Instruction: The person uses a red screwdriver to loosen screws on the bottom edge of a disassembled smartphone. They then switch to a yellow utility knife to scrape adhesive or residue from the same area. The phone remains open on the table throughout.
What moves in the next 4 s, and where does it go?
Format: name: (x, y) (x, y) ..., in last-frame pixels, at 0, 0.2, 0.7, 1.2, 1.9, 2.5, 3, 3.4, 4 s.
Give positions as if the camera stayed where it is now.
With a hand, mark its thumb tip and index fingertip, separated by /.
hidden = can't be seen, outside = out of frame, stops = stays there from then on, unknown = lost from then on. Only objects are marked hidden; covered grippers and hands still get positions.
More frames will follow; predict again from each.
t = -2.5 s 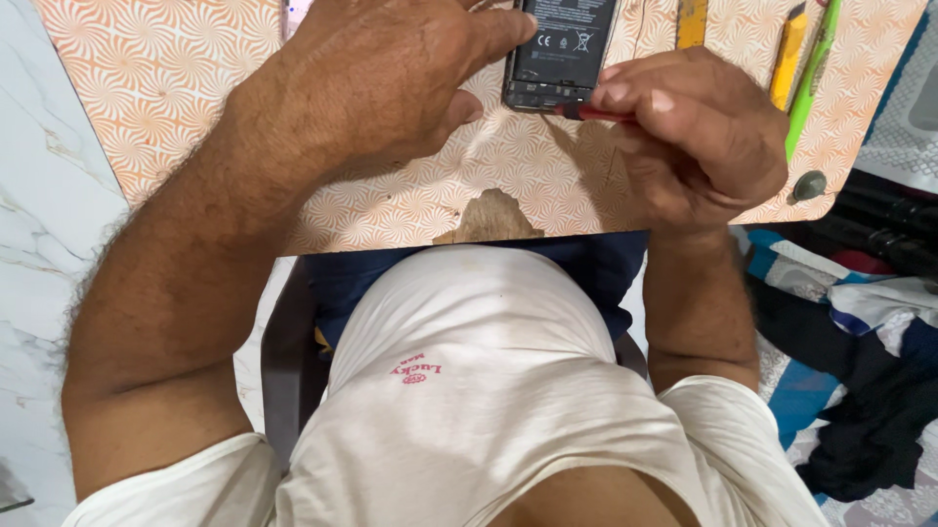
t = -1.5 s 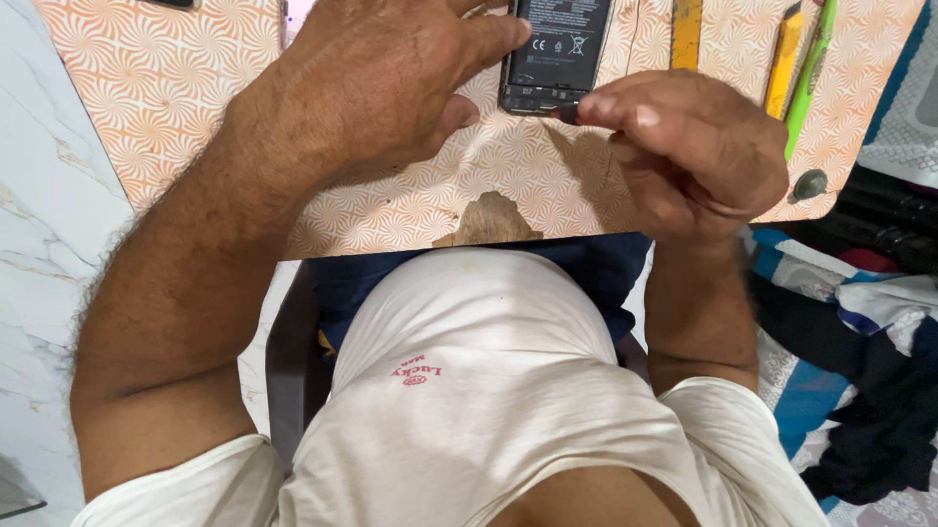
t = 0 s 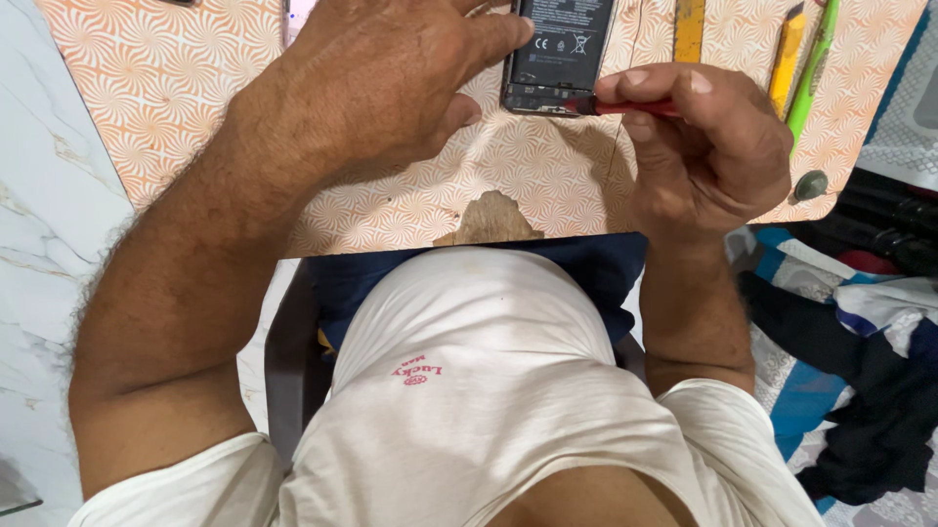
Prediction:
red screwdriver: (627, 107) (611, 108) (622, 110) (631, 112) (634, 115) (614, 132) (631, 127) (634, 131) (636, 124)
right hand: (634, 107)/(685, 76) (624, 111)/(669, 78) (633, 114)/(684, 85) (645, 118)/(704, 86) (648, 119)/(707, 86) (611, 143)/(636, 139) (629, 139)/(667, 122) (625, 150)/(667, 128) (622, 150)/(675, 124)

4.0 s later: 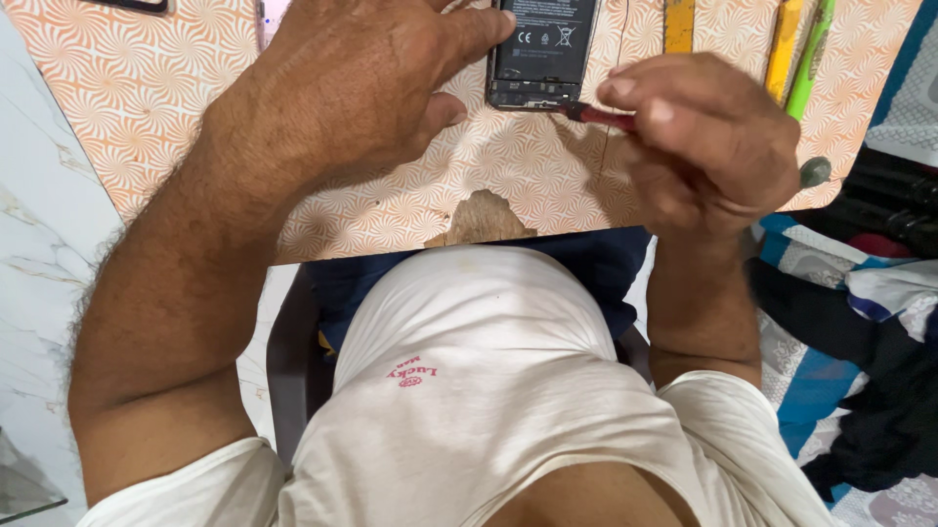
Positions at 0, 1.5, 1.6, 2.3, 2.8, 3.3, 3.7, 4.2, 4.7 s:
red screwdriver: (611, 119) (618, 119) (612, 119) (614, 117) (614, 116) (616, 113) (634, 105) (630, 114) (627, 109)
right hand: (600, 146)/(649, 118) (616, 124)/(652, 115) (620, 150)/(649, 120) (617, 119)/(645, 110) (624, 131)/(644, 116) (613, 117)/(645, 104) (648, 120)/(710, 77) (637, 122)/(693, 82) (637, 120)/(694, 79)

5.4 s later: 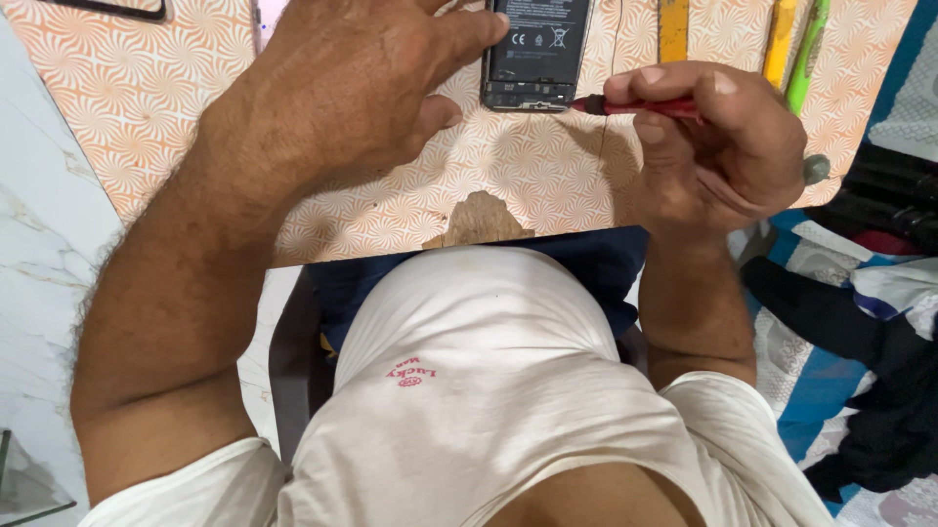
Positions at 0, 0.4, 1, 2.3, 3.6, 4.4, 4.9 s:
red screwdriver: (630, 105) (645, 104) (648, 103) (642, 118) (623, 127) (621, 111) (622, 111)
right hand: (645, 116)/(708, 80) (660, 114)/(731, 78) (665, 110)/(734, 79) (630, 144)/(685, 110) (602, 149)/(649, 123) (626, 121)/(651, 113) (631, 137)/(654, 109)

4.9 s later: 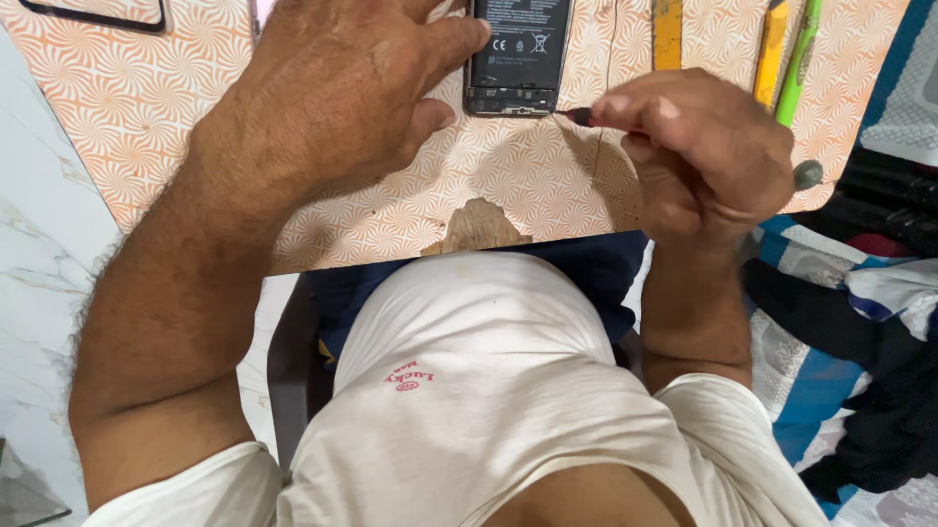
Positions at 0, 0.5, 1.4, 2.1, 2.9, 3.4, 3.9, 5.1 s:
red screwdriver: (616, 122) (612, 127) (618, 122) (624, 125) (628, 118) (633, 118) (639, 120) (665, 122)
left hand: (451, 123)/(478, 37) (455, 126)/(480, 38) (454, 129)/(479, 39) (457, 126)/(482, 36) (458, 125)/(482, 36) (455, 128)/(481, 36) (456, 129)/(483, 38) (484, 122)/(487, 74)
right hand: (625, 147)/(647, 120) (608, 140)/(639, 128) (624, 131)/(653, 120) (617, 140)/(656, 125) (644, 125)/(686, 101) (657, 130)/(705, 94) (660, 131)/(711, 97) (707, 129)/(783, 111)

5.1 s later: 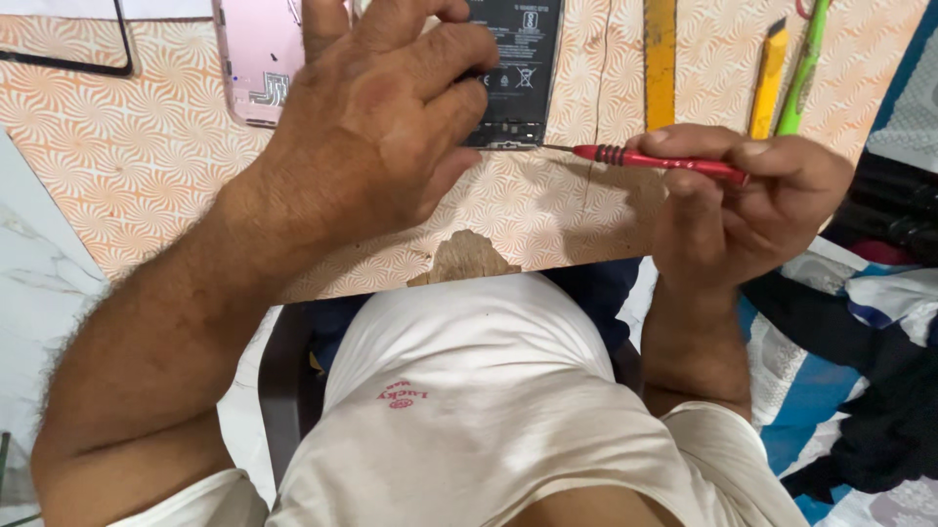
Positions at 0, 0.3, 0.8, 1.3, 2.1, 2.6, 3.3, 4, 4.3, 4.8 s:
red screwdriver: (645, 160) (620, 137) (592, 130) (620, 55) (621, 30) (747, 42) (869, 20) (750, 53) (736, 38) (736, 38)
yellow utility knife: (767, 85) (767, 85) (767, 85) (767, 85) (767, 85) (767, 85) (767, 85) (769, 101) (770, 107) (841, 53)
left hand: (461, 161)/(462, 117) (458, 157)/(462, 114) (459, 155)/(458, 115) (454, 125)/(457, 113) (484, 118)/(488, 113) (496, 149)/(493, 126) stops
right hand: (687, 169)/(763, 152) (657, 150)/(731, 131) (585, 134)/(647, 85) (611, 51)/outside (600, 24)/outside (725, 34)/outside (830, 48)/outside (744, 72)/(769, 56) (754, 125)/(779, 119) (791, 99)/(813, 77)

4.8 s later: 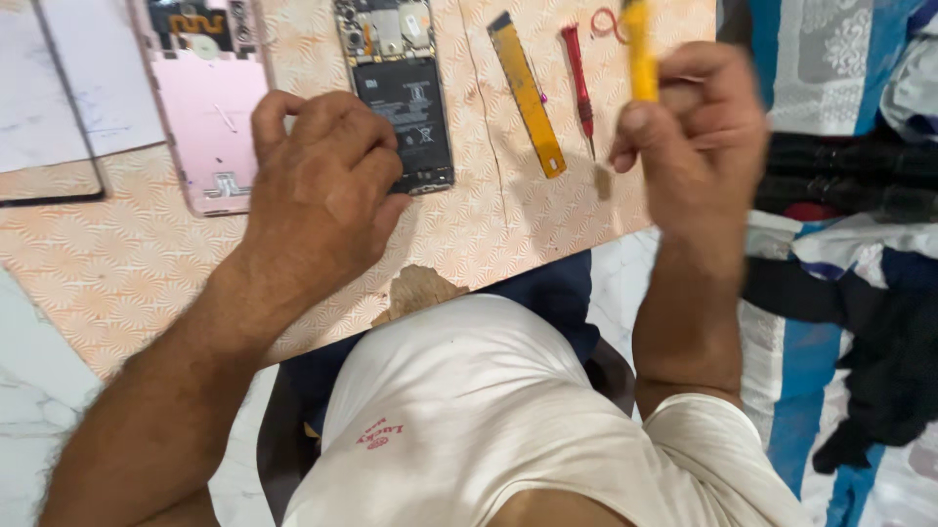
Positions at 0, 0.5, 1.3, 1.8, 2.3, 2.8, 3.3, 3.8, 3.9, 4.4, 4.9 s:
yellow utility knife: (642, 62) (490, 101) (492, 106) (590, 89) (496, 173) (500, 161) (488, 127) (490, 116) (492, 116) (496, 128) (492, 133)
left hand: (406, 201)/(396, 175) (400, 204)/(391, 181) (404, 201)/(394, 175) (381, 204)/(375, 177) (377, 207)/(364, 181) (377, 208)/(364, 178) (384, 203)/(375, 180) (382, 191)/(378, 184) (383, 191)/(379, 183) (390, 195)/(380, 180) (385, 198)/(377, 173)
right hand: (624, 103)/(635, 82) (503, 106)/(469, 85) (498, 104)/(483, 122) (598, 146)/(573, 93) (474, 177)/(469, 157) (476, 167)/(469, 150) (467, 142)/(461, 133) (469, 131)/(467, 124) (471, 130)/(470, 127) (474, 138)/(469, 127) (471, 144)/(465, 133)

